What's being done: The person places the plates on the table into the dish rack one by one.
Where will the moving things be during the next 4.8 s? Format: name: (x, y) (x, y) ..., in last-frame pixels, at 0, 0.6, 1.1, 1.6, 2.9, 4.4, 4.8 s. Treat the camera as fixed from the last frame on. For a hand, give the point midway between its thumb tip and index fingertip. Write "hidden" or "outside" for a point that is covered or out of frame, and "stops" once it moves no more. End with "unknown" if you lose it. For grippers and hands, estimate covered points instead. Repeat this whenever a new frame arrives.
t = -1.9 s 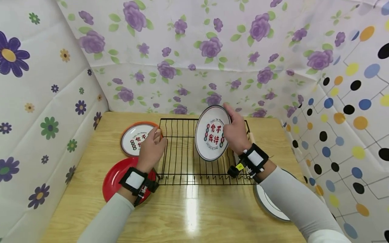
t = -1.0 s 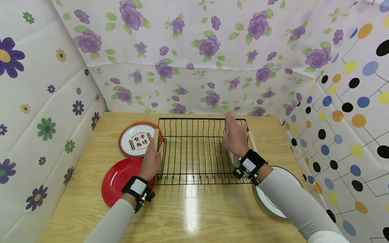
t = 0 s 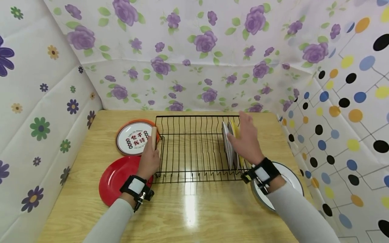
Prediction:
white plate with flower outline: (278, 186) (278, 186) (273, 184) (272, 181) (233, 126) (183, 140) (185, 144)
right hand: (232, 122) (260, 178) (253, 185) (258, 183) (228, 137) (195, 148) (192, 153)

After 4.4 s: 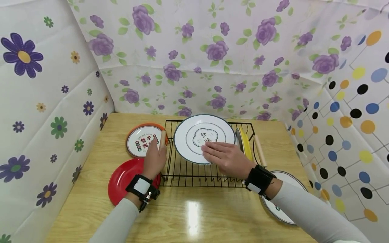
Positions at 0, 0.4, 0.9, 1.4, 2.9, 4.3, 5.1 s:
white plate with flower outline: (204, 139) (200, 144) (198, 146) (196, 143) (225, 141) (230, 153) (230, 153)
left hand: (160, 140) (172, 133) (172, 135) (171, 132) (162, 144) stops
right hand: (205, 153) (201, 157) (198, 160) (216, 124) (225, 126) (225, 134) (265, 186)

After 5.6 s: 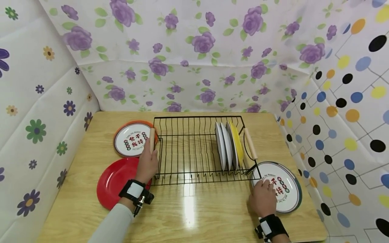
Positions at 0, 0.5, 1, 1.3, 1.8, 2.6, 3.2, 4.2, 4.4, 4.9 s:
white plate with red characters: (275, 186) (280, 185) (292, 158) (276, 135) (241, 118) (200, 126) (189, 136) (183, 138) (184, 137) (194, 134)
left hand: (151, 142) (151, 142) (151, 142) (151, 142) (151, 142) (151, 142) (162, 130) (160, 130) (160, 130) (158, 134)
right hand: (255, 185) (260, 186) (275, 165) (263, 144) (234, 130) (202, 137) (191, 146) (202, 115) (204, 116) (212, 117)

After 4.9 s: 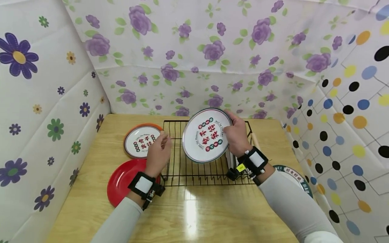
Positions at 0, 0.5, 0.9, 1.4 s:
white plate with red characters: (207, 135) (219, 143) (224, 147) (223, 152)
left hand: (169, 136) (163, 144) stops
right hand: (221, 121) (220, 126) (222, 127) (216, 133)

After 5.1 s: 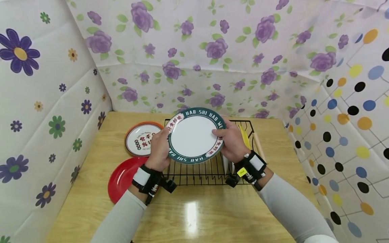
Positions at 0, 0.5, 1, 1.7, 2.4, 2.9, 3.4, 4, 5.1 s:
teal-rimmed plate with lettering: (195, 135) (200, 139) (213, 139) (218, 147) (220, 152) stops
white plate with red characters: (144, 140) (144, 140) (144, 140) (144, 140) (144, 140) (144, 140) (145, 139) (147, 139) (183, 122)
left hand: (169, 125) (163, 141) (163, 144) (162, 143) (162, 144) (154, 142) (153, 145) (153, 148) (174, 133)
right hand: (210, 122) (209, 123) (214, 124) (215, 129) (246, 119) (251, 147) (252, 147) (252, 148) (258, 134)

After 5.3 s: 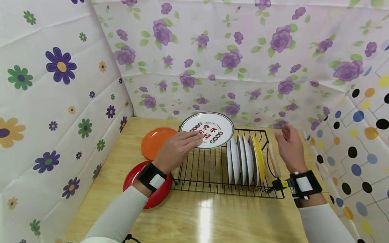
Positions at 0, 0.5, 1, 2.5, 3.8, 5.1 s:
white plate with red characters: (207, 130) (217, 134) (212, 133) (223, 155) (225, 159) (225, 159)
orange plate: (159, 144) (159, 144) (159, 144) (159, 144) (160, 144) (174, 120)
left hand: (195, 141) (206, 145) (188, 141) (176, 147) (168, 151) (171, 133)
right hand: (275, 127) (232, 120) (223, 124) (216, 139) (267, 162) (267, 163)

